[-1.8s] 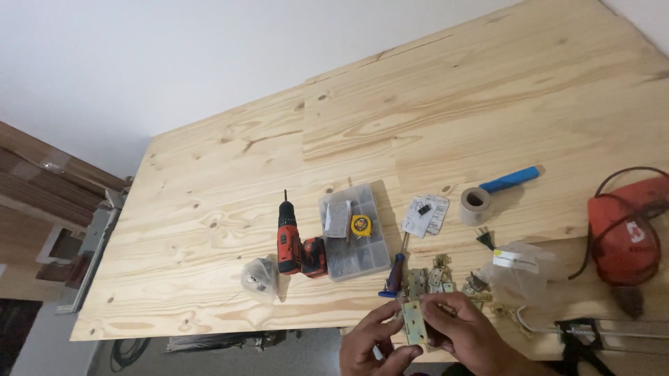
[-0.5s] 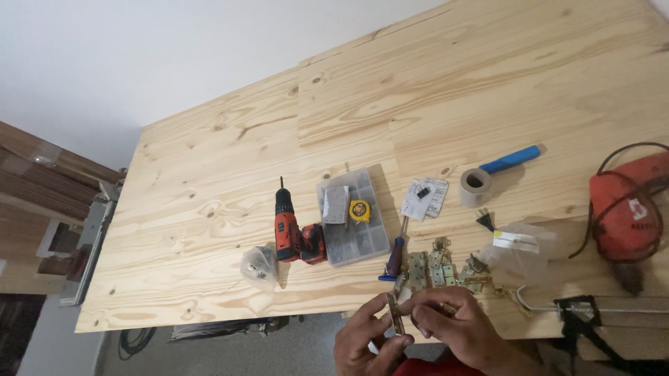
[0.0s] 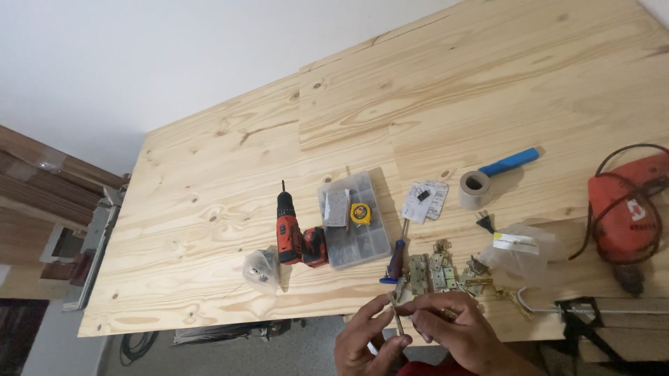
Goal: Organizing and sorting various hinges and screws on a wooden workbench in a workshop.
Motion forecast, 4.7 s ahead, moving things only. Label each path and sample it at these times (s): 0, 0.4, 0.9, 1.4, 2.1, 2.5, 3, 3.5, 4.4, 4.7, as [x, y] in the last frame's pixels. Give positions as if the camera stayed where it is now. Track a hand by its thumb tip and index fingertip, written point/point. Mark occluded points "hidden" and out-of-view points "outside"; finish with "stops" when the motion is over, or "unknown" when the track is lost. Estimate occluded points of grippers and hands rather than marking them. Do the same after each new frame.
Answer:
brass butt hinge: [397, 316] [395, 316] [397, 314] [393, 313] [392, 313] [393, 320] [398, 319] [391, 325] [390, 319] [380, 323]
left hand: [406, 336]/[389, 308] [403, 336]/[388, 309] [401, 336]/[387, 325] [397, 333]/[385, 325] [396, 334]/[378, 310] [402, 339]/[388, 326] [401, 342]/[388, 316] [408, 348]/[397, 340] [394, 341]/[389, 320] [397, 343]/[381, 325]
right hand: [415, 314]/[398, 313] [413, 315]/[399, 314] [427, 303]/[401, 306] [422, 304]/[398, 308] [417, 308]/[398, 305] [415, 328]/[395, 314] [422, 316]/[405, 304] [422, 339]/[391, 321] [417, 331]/[394, 316] [406, 351]/[375, 318]

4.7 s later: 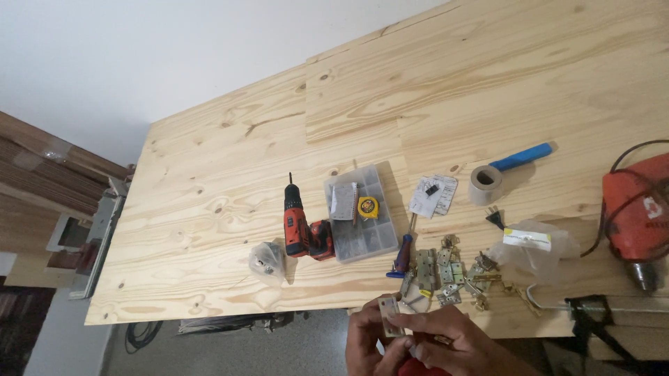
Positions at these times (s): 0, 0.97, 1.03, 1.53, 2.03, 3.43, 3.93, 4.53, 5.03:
brass butt hinge: [391, 316] [388, 310] [381, 307] [379, 306] [391, 294] [304, 291] [269, 294] [276, 298] [291, 307]
left hand: [408, 337]/[390, 319] [398, 328]/[374, 308] [398, 327]/[379, 309] [399, 320]/[373, 312] [399, 309]/[387, 293] [280, 291]/[279, 291] [246, 289]/[247, 296] [254, 295]/[257, 297] [264, 304]/[267, 305]
right hand: [418, 345]/[386, 311] [412, 346]/[386, 314] [403, 344]/[376, 308] [403, 327]/[390, 302] [401, 314]/[392, 304] [330, 293]/[335, 288] [292, 289]/[291, 283] [299, 293]/[292, 293] [326, 313]/[321, 313]

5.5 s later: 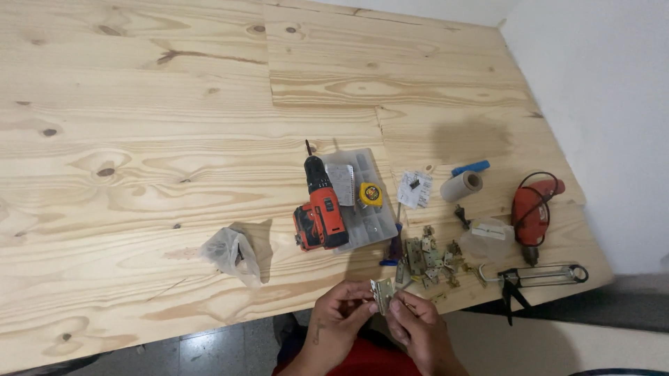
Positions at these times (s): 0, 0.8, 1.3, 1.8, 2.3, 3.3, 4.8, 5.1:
brass butt hinge: [383, 296] [404, 307] [451, 313] [462, 320] [417, 333] [258, 304] [237, 316] [265, 314]
narrow shiny brass hinge: hidden [423, 312] hidden hidden hidden [292, 299] [282, 288] [281, 286]
left hand: [376, 304]/[374, 289] [407, 326]/[409, 285] [458, 330]/[453, 300] [470, 334]/[465, 305] [409, 337]/[407, 318] [259, 312]/[260, 290] [241, 328]/[244, 314] [276, 319]/[278, 308]
right hand: [392, 297]/[382, 312] [416, 305]/[414, 320] [453, 308]/[448, 323] [456, 316]/[456, 333] [410, 316]/[414, 333] [282, 297]/[276, 288] [275, 295]/[281, 282] [282, 307]/[277, 299]

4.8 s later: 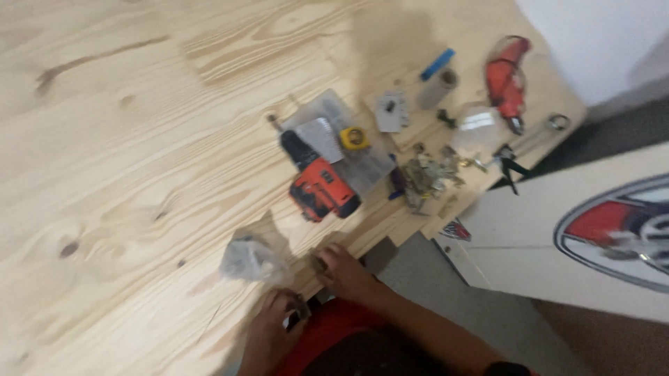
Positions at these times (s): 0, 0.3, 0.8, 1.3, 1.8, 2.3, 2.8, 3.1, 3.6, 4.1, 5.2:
brass butt hinge: [296, 313] [322, 300] [429, 245] hidden hidden hidden hidden hidden hidden hidden hidden
narrow shiny brass hinge: [447, 205] [447, 205] [447, 205] [448, 203] [446, 206] [461, 191] [460, 193] [459, 194] hidden hidden hidden
handful of small brass hinges: hidden hidden hidden hidden hidden [465, 188] [461, 205] [470, 198] [496, 188] [499, 176] hidden
left hand: [305, 321]/[301, 308] [332, 297]/[330, 288] [375, 266]/[377, 267] [426, 235]/[429, 240] [425, 204]/[420, 207] [422, 192]/[414, 194] [461, 204]/[457, 207] [470, 193]/[468, 200] [527, 171]/[522, 175] [466, 206]/[457, 202] [431, 166]/[425, 149]
right hand: [318, 276]/[316, 262] [335, 288]/[324, 282] [421, 248]/[421, 247] [459, 213]/[448, 203] [454, 201]/[460, 202] [469, 187]/[457, 193] [454, 203]/[438, 196] [457, 189]/[450, 194] [471, 179]/[459, 189] [493, 174]/[486, 162] [483, 162]/[484, 163]

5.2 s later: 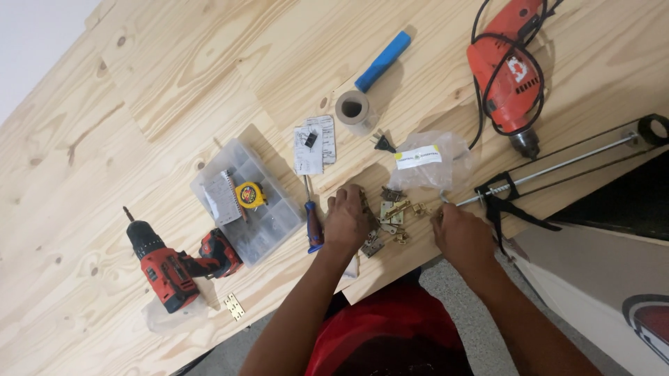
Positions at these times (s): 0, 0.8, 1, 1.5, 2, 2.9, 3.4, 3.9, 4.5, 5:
handful of small brass hinges: hidden [440, 215] [449, 218] [447, 232] [413, 234] [427, 223] [501, 208] [419, 203] hidden hidden
clear plastic bag with white and yellow label: [430, 162] [430, 162] [430, 162] [430, 162] [430, 162] [430, 162] [427, 157] [395, 184] [417, 181] [415, 179]
left hand: [365, 216]/[357, 194] [424, 233]/[390, 185] [432, 228]/[402, 188] [406, 211]/[397, 206] [368, 187]/[363, 188] [431, 221]/[425, 211] [444, 194]/[441, 193] [404, 223]/[404, 209] [348, 290]/[353, 267] [195, 326]/[186, 321]
right hand: [435, 219]/[444, 216] [435, 213]/[446, 224] [443, 212]/[445, 222] [444, 218]/[438, 211] [411, 217]/[404, 210] [442, 197]/[422, 196] [530, 184]/[503, 176] [441, 175]/[412, 178] [431, 186]/[428, 179] [346, 235]/[343, 224]

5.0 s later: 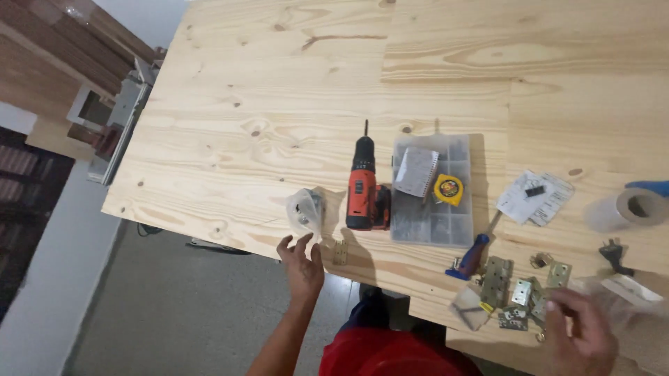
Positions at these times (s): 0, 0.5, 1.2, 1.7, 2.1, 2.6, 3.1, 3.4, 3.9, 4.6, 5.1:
small plastic bag of screws and fittings: [306, 212] [286, 210] [295, 209] [279, 207] [286, 207] [307, 206] [299, 210] [301, 210] [304, 212] [285, 206] [284, 209]
small silver metal fitting: hidden hidden hidden [283, 212] [323, 259] [347, 283] [341, 263] [342, 267] [345, 268] [366, 264] [353, 262]
left hand: [316, 246]/[313, 237] [289, 242]/[291, 231] [278, 246]/[282, 219] [273, 238]/[279, 210] [294, 236]/[295, 232] [310, 214]/[314, 212] [299, 214]/[305, 216] [299, 217]/[303, 219] [299, 221]/[302, 225] [278, 228]/[287, 221] [316, 262]/[317, 259]
right hand: [548, 303]/[548, 292] [316, 252]/[301, 237] [314, 231]/[318, 235] [278, 213]/[279, 209] [327, 243]/[327, 242] [358, 278]/[360, 276] [344, 261]/[344, 260] [345, 269]/[347, 270] [342, 272]/[349, 276] [368, 265]/[374, 260] [356, 263]/[358, 261]

